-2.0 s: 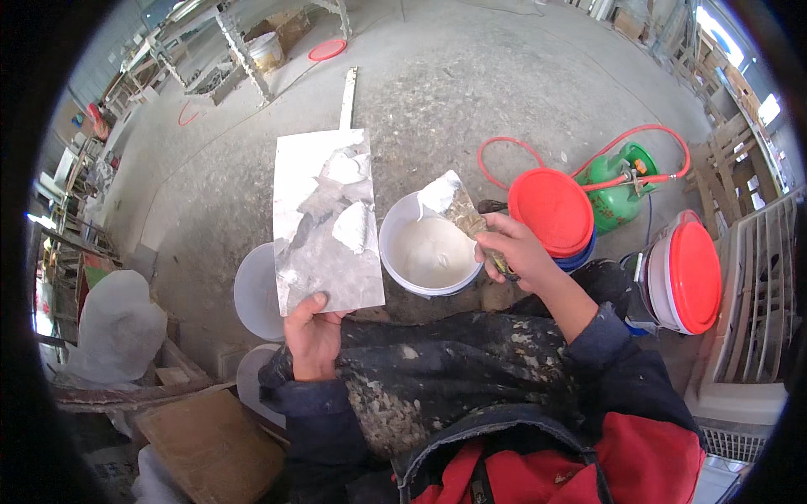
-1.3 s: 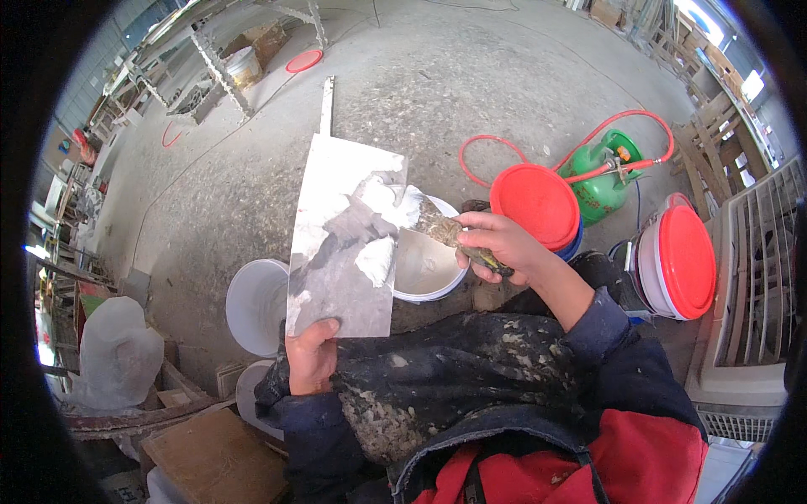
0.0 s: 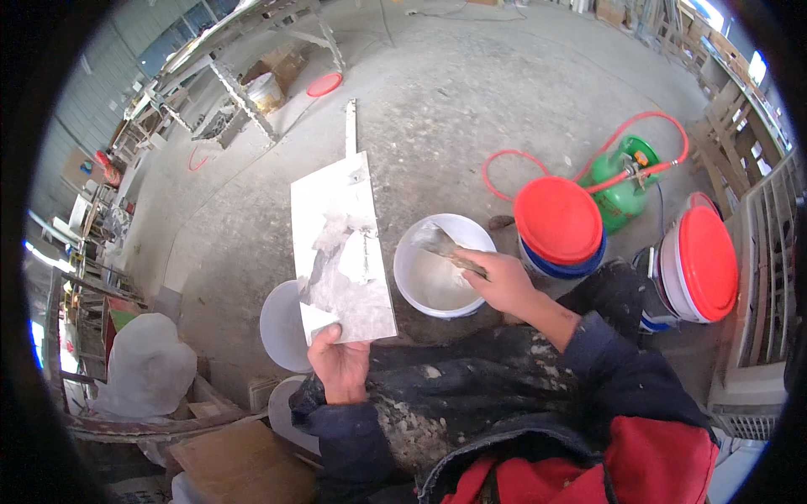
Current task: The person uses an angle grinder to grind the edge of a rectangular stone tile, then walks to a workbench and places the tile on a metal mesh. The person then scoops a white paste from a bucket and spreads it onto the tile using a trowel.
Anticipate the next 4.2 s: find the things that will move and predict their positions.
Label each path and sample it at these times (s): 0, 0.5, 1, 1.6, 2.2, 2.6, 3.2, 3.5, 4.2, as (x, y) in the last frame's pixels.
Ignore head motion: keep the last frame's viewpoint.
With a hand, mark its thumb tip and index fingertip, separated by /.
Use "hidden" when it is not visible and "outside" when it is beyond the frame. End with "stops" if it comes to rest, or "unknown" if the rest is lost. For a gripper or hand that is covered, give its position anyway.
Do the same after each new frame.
rectangular grey tile with white paste: (340, 248) (360, 258) (347, 258) (344, 263) (353, 253) (422, 279) (438, 282) stops
putty knife: (450, 252) (448, 211) (518, 234) (466, 307) (477, 303) (504, 317) (478, 323) (478, 271) (462, 264)
red bucket lid: (557, 220) (557, 220) (558, 221) (461, 250) (431, 270) stops
left hand: (339, 329)/(329, 284) (342, 334)/(338, 284) (343, 332)/(332, 297) (348, 323)/(337, 294) (357, 312)/(351, 279) (418, 322)/(419, 300) (440, 332)/(448, 332) (446, 335)/(453, 337) (444, 328)/(449, 323)
right hand: (467, 274)/(460, 249) (461, 207)/(444, 220) (530, 254)/(536, 241) (490, 293)/(485, 291) (494, 306)/(477, 307) (516, 325)/(503, 324) (483, 333)/(478, 334) (484, 279)/(481, 281) (478, 265)/(466, 259)

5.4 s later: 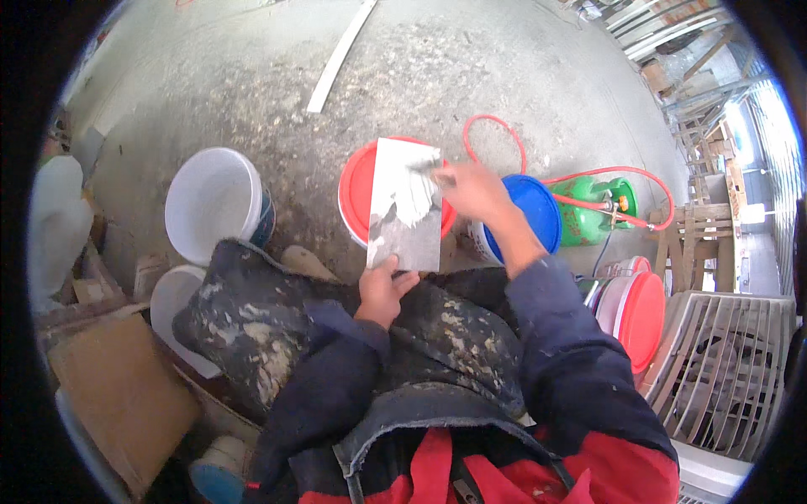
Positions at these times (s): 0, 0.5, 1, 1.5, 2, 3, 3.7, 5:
putty knife: (438, 175) (421, 202) (438, 242) (435, 227) (425, 257) (445, 235) (437, 245) (439, 272)
right hand: (447, 199)/(433, 192) (438, 220)/(424, 208) (449, 246)/(436, 229) (447, 229)/(436, 231) (437, 258)/(428, 257) (458, 227)/(448, 226) (450, 245)/(435, 236) (451, 267)/(439, 265)

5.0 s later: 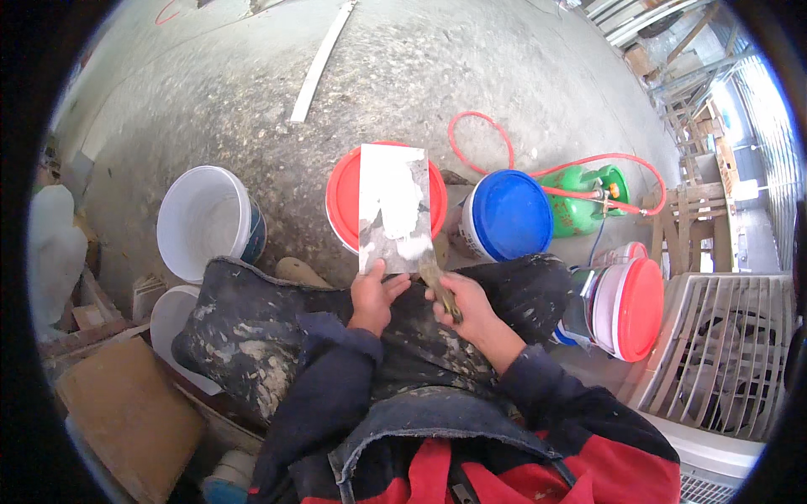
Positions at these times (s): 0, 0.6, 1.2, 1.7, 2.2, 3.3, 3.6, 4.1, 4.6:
putty knife: (430, 273) (417, 270) (425, 227) (428, 214) (408, 193) (436, 242) (403, 221) (427, 226) (421, 193)
right hand: (442, 267)/(430, 266) (428, 270)/(419, 271) (440, 240)/(432, 223) (439, 216)/(430, 214) (419, 216)/(417, 216) (443, 243)/(436, 246) (409, 220)/(401, 223) (437, 242)/(431, 226) (427, 206)/(426, 204)

